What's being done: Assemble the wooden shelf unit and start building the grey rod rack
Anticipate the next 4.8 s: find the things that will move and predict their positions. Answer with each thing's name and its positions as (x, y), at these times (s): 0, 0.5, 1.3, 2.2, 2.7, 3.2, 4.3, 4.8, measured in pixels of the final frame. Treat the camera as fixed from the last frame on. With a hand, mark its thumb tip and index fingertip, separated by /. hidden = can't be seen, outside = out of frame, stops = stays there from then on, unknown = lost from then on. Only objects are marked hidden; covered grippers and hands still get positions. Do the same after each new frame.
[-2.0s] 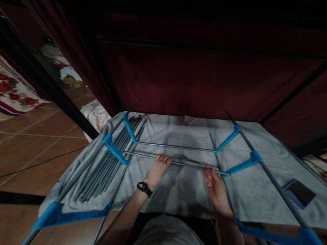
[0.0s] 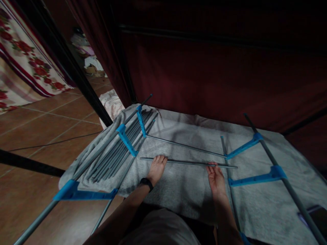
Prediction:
grey metal rod: (188, 163) (188, 163) (183, 162) (185, 163) (184, 163) (184, 163) (184, 163) (181, 164)
left hand: (163, 163)/(168, 160) (148, 162)/(152, 158) (146, 158)/(142, 156) (156, 161)/(154, 160) (156, 160)/(153, 162) (157, 161)/(153, 162) (154, 160)/(154, 160) (144, 158)/(153, 158)
right hand: (215, 167)/(218, 168) (218, 166)/(218, 168) (214, 167)/(216, 165) (215, 166)/(216, 165) (213, 167)/(215, 167) (213, 166)/(214, 168) (214, 166)/(215, 169) (223, 167)/(216, 166)

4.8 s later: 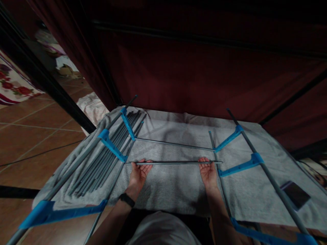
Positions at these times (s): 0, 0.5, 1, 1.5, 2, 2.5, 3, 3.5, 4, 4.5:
grey metal rod: (174, 163) (174, 162) (174, 162) (172, 160) (168, 156) (161, 152) (153, 149) (144, 144) (142, 141) (138, 136)
left hand: (134, 163)/(144, 161) (143, 162)/(145, 162) (146, 162)/(145, 162) (146, 157)/(145, 158) (137, 149)/(135, 148) (124, 141)/(121, 138) (134, 139)/(131, 136) (150, 143)/(147, 138) (162, 146)/(159, 142) (170, 152)/(168, 147)
right hand: (212, 161)/(207, 160) (209, 160)/(207, 160) (207, 161)/(206, 160) (207, 161)/(205, 160) (206, 161)/(205, 160) (206, 160)/(206, 159) (202, 160)/(201, 159) (192, 163)/(191, 161) (188, 165)/(189, 163) (186, 167)/(185, 165)

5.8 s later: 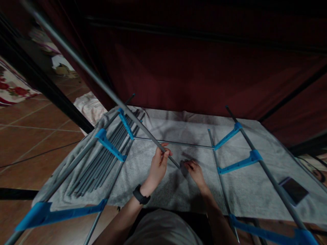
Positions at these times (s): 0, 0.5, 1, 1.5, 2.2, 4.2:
grey metal rod: (134, 118) (152, 109) (166, 109) (189, 129) (180, 147) (174, 159)
left hand: (168, 151)/(168, 147) (171, 154)/(171, 149) (171, 158)/(173, 153) (158, 156)/(161, 151) (155, 159)/(159, 155) (151, 164)/(159, 159)
right hand: (186, 165)/(183, 166) (186, 165)/(183, 166) (186, 164)/(184, 166) (186, 165)/(183, 166) (188, 166)/(184, 166) (196, 163)/(200, 159)

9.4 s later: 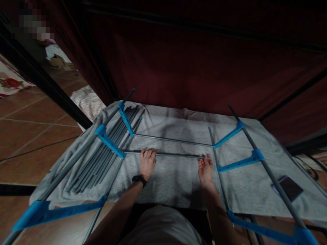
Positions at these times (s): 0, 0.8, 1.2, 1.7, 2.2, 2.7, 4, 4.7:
left hand: (153, 157)/(158, 154) (153, 157)/(158, 154) (153, 157)/(158, 154) (153, 156)/(158, 154) (154, 156)/(158, 153) (153, 156)/(158, 153) (150, 154)/(152, 150) (152, 155)/(157, 152)

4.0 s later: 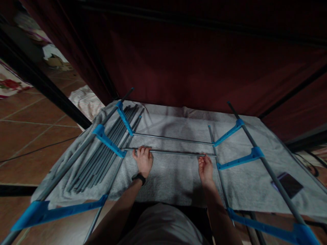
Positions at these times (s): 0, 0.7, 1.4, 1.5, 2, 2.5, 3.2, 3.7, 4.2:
left hand: (149, 153)/(152, 149) (152, 154)/(157, 151) (151, 154)/(156, 151) (152, 154)/(156, 151) (152, 154)/(157, 151) (152, 154)/(157, 151) (154, 154)/(159, 149) (159, 154)/(160, 154) (153, 145)/(155, 148)

